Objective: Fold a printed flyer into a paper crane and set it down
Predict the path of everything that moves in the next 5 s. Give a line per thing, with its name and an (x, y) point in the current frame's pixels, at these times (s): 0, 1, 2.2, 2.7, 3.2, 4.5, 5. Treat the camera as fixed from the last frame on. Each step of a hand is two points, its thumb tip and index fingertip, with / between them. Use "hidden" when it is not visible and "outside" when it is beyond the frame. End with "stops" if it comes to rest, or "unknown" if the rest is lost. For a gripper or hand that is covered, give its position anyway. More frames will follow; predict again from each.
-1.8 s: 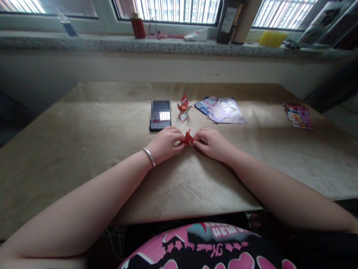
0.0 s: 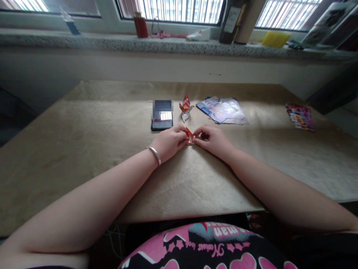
left hand: (188, 142)/(188, 142) (191, 143)/(190, 144) (183, 146)/(192, 147) (183, 146)/(191, 148) (187, 145)/(193, 148) (187, 141)/(188, 141) (187, 141)/(191, 137)
right hand: (193, 140)/(194, 138) (196, 143)/(192, 146) (201, 144)/(195, 145) (199, 145)/(196, 146) (198, 141)/(195, 142) (197, 140)/(197, 143) (197, 144)/(198, 142)

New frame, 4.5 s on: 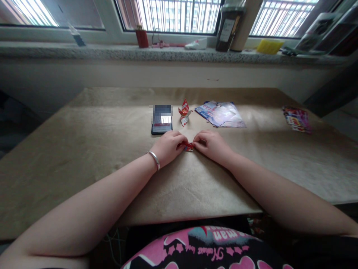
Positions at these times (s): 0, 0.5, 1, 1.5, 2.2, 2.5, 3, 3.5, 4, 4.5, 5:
left hand: (185, 145)/(186, 145) (185, 145)/(190, 141) (188, 148)/(187, 150) (188, 150)/(186, 152) (182, 146)/(183, 145) (183, 146)/(187, 149) (187, 148)/(187, 149) (186, 148)/(188, 148) (186, 150)/(186, 151) (187, 151)/(185, 151) (186, 150)/(184, 148)
right hand: (195, 144)/(194, 146) (194, 147)/(196, 146) (194, 149)/(195, 149) (196, 150)/(196, 151) (197, 147)/(194, 146) (194, 152)/(192, 146) (194, 147)/(194, 148) (196, 148)/(196, 148) (195, 149)/(194, 151) (197, 151)/(195, 152) (198, 147)/(198, 148)

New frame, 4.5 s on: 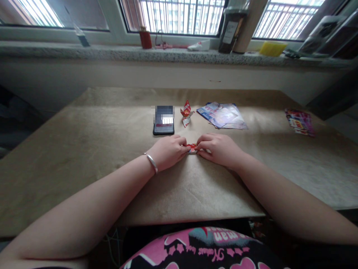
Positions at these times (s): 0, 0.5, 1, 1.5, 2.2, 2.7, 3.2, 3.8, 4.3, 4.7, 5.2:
red and white folded flyer paper crane: (192, 149) (192, 147) (192, 146) (192, 142) (189, 144) (190, 139) (192, 143) (192, 141) (192, 145) (192, 147) (193, 149)
left hand: (189, 152)/(187, 152) (188, 150)/(186, 149) (188, 146)/(183, 146) (185, 139)/(182, 142) (191, 148)/(191, 147) (189, 145)/(187, 145) (190, 145)/(188, 147) (190, 143)/(190, 144) (192, 146)/(194, 147) (194, 150)/(195, 150) (194, 151)/(195, 151)
right hand: (199, 152)/(197, 153) (200, 148)/(200, 149) (197, 147)/(199, 148) (199, 144)/(201, 147) (195, 146)/(194, 148) (195, 148)/(198, 151) (195, 150)/(202, 156) (195, 151)/(199, 153) (199, 143)/(197, 142) (197, 146)/(197, 145) (197, 146)/(197, 144)

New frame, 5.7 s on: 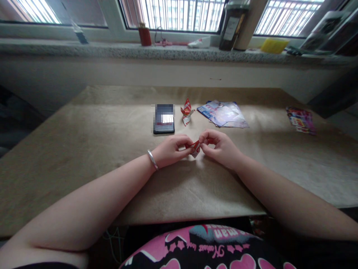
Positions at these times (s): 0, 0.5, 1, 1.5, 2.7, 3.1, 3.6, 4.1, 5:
left hand: (195, 150)/(194, 152) (194, 150)/(194, 152) (200, 152)/(196, 151) (199, 149)/(197, 148) (200, 149)/(193, 152) (200, 150)/(191, 154) (198, 146)/(192, 148) (199, 142)/(195, 144) (199, 143)/(195, 145)

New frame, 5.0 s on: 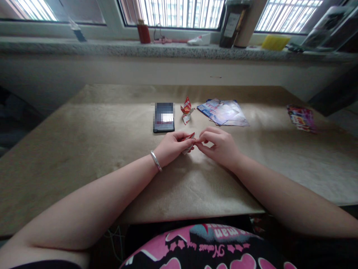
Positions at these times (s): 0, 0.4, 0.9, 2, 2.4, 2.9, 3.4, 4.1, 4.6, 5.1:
red and white folded flyer paper crane: (190, 142) (189, 140) (189, 138) (191, 134) (193, 133) (194, 134) (196, 139) (195, 138) stops
left hand: (200, 141)/(196, 143) (199, 140)/(194, 142) (199, 139)/(195, 140) (198, 138)/(196, 132) (198, 139)/(195, 139) (197, 137)/(194, 138) (197, 140)/(198, 141) (193, 139)/(187, 139) (197, 139)/(195, 136) (196, 138)/(197, 138)
right hand: (198, 143)/(199, 146) (197, 144)/(199, 147) (195, 143)/(199, 146) (192, 140)/(195, 144) (194, 138)/(198, 142) (193, 141)/(198, 142) (200, 133)/(199, 137) (197, 136)/(202, 138) (197, 135)/(197, 138) (197, 136)/(197, 139)

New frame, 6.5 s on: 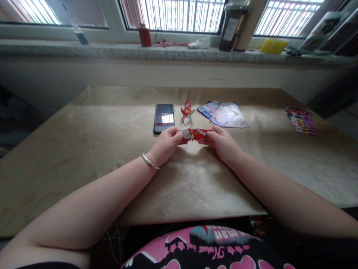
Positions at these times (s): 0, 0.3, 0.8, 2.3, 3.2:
left hand: (186, 133)/(183, 137) (193, 138)/(188, 139) (195, 139)/(191, 140) (196, 138)/(192, 140) (191, 135)/(193, 136)
right hand: (203, 132)/(209, 135) (199, 134)/(205, 135) (195, 138)/(197, 142) (195, 140)/(196, 140) (200, 137)/(202, 135)

